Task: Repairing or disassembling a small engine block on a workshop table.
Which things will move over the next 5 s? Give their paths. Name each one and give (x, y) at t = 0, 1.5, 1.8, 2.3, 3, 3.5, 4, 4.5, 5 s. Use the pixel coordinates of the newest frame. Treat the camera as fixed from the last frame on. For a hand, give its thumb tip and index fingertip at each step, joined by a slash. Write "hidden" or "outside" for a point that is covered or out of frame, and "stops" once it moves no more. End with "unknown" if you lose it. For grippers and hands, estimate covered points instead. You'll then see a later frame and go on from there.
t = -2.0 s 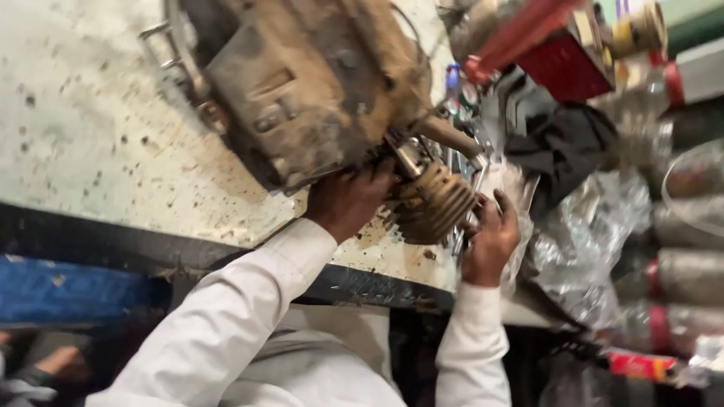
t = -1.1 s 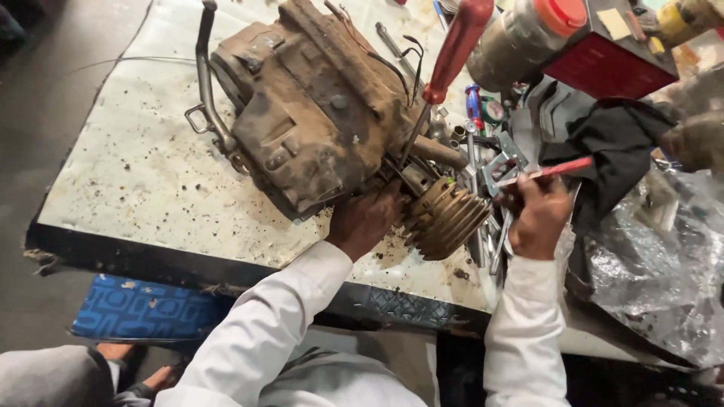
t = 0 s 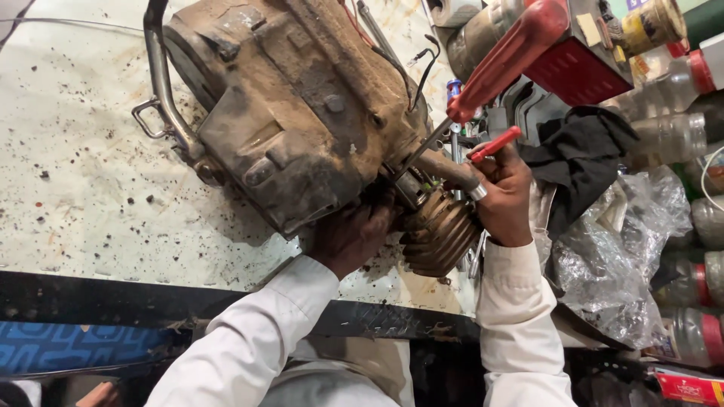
finned engine cylinder barrel: (438, 233) (438, 233) (438, 233) (441, 232) (443, 229) (440, 224) (447, 218) stops
left hand: (381, 219)/(386, 203) (386, 212)/(390, 193) (386, 214)/(390, 192) (386, 213)/(390, 196) (387, 212)/(395, 192) (386, 206)/(393, 185) (386, 196)/(391, 178) stops
right hand: (466, 167)/(476, 152) (460, 174)/(471, 159) (469, 170)/(478, 158) (458, 261)/(484, 209) (414, 255)/(476, 205) (409, 249)/(471, 198) (406, 245)/(458, 190) (401, 249)/(447, 193) (405, 247)/(448, 192)

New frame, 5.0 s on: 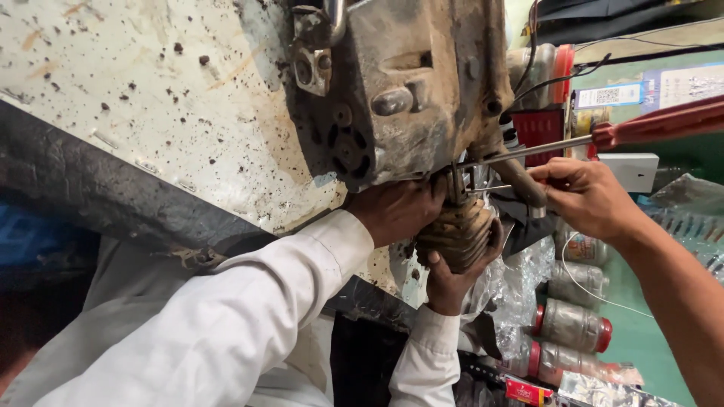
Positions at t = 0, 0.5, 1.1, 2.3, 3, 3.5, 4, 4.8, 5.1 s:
finned engine cylinder barrel: (457, 233) (458, 228) (459, 227) (463, 222) (482, 231) (504, 247) (489, 246) (485, 235) (482, 233)
left hand: (428, 195)/(430, 182) (431, 194)/(435, 179) (433, 193)/(438, 178) (434, 192)/(436, 175) (443, 195)/(433, 201) (457, 214)/(455, 213) (455, 211)/(454, 190) (453, 207)/(445, 188) (446, 189)/(454, 186)
right hand: (419, 249)/(465, 208) (425, 246)/(465, 205) (442, 244)/(471, 204) (492, 239)/(487, 198) (529, 240)/(514, 217) (552, 246)/(536, 227) (539, 244)/(522, 221) (534, 232)/(519, 211) (529, 229)/(516, 214)

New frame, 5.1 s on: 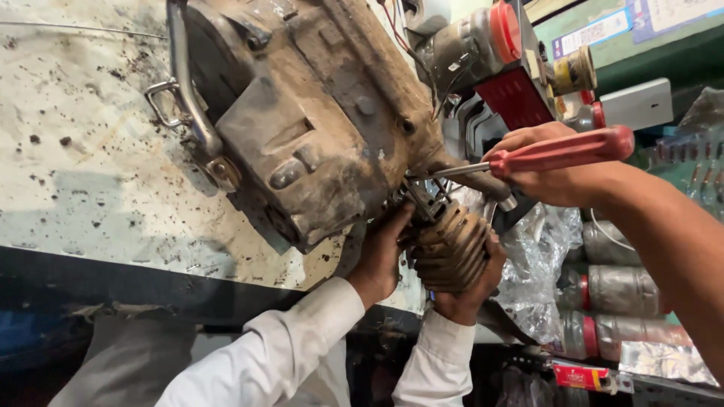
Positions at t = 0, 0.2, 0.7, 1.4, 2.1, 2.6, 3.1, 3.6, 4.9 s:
left hand: (408, 210)/(419, 203) (414, 214)/(419, 205) (417, 219)/(420, 206) (422, 218)/(424, 204) (424, 221)/(425, 209) (410, 206)/(415, 196) (412, 208)/(416, 196) (414, 207)/(417, 195) (406, 216)/(415, 183)
right hand: (497, 236)/(482, 223) (492, 237)/(478, 225) (496, 235)/(478, 218) (501, 232)/(481, 213) (496, 168)/(495, 172) (501, 176)/(499, 169) (506, 169)/(503, 167) (510, 181)/(501, 174) (403, 284)/(419, 234)

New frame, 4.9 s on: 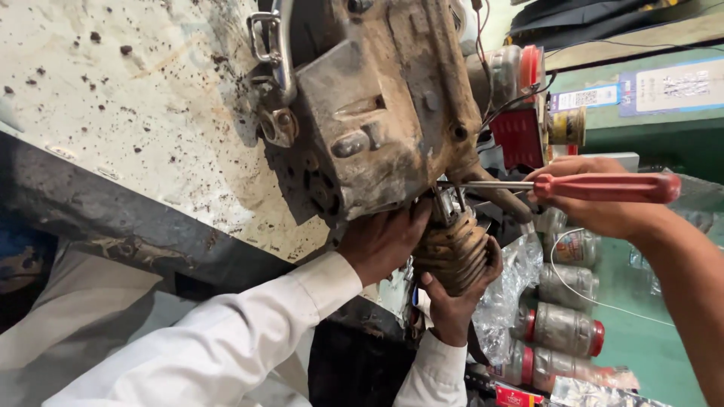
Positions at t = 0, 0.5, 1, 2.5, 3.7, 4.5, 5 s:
left hand: (408, 223)/(422, 192) (417, 225)/(429, 200) (420, 225)/(435, 198) (422, 222)/(432, 199) (412, 229)/(422, 211) (407, 234)/(427, 203) (407, 235)/(427, 200)
right hand: (395, 289)/(416, 242) (412, 285)/(464, 241) (429, 281)/(498, 248) stops

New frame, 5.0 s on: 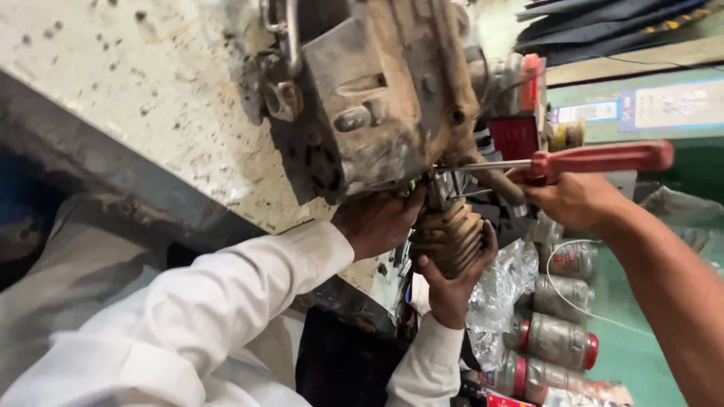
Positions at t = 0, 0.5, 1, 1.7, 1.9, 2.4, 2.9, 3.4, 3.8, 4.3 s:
finned engine cylinder barrel: (447, 239) (441, 237) (445, 237) (443, 236) (444, 237) (442, 236) (442, 237) (431, 236) stops
left hand: (401, 217)/(420, 183) (409, 234)/(411, 183) (429, 240)/(418, 184) (435, 235)/(432, 175) (442, 234)/(434, 170) (438, 231)/(437, 172) (441, 231)/(436, 166) (439, 231)/(439, 173) stops
right hand: (420, 260)/(488, 223) (414, 260)/(483, 223) (411, 259)/(480, 223) (433, 253)/(475, 221) (444, 252)/(474, 221) (463, 249)/(466, 220) (478, 246)/(461, 219) (463, 239)/(446, 216) stops

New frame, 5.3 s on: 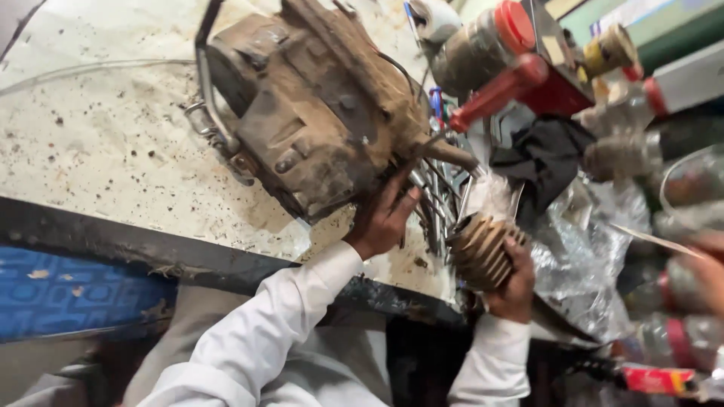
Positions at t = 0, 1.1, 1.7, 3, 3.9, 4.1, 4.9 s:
finned engine cylinder barrel: (484, 251) (517, 261) stops
left hand: (414, 195)/(414, 160) (431, 210)/(425, 194) (431, 191)/(422, 183) (429, 207)/(420, 193) (416, 209)/(400, 186) stops
right hand: (510, 240)/(500, 223) (477, 214)/(461, 203) (452, 203)/(447, 197) (452, 209)/(445, 196) (441, 213)/(442, 196) (442, 209)/(447, 193) (447, 211)/(449, 195)

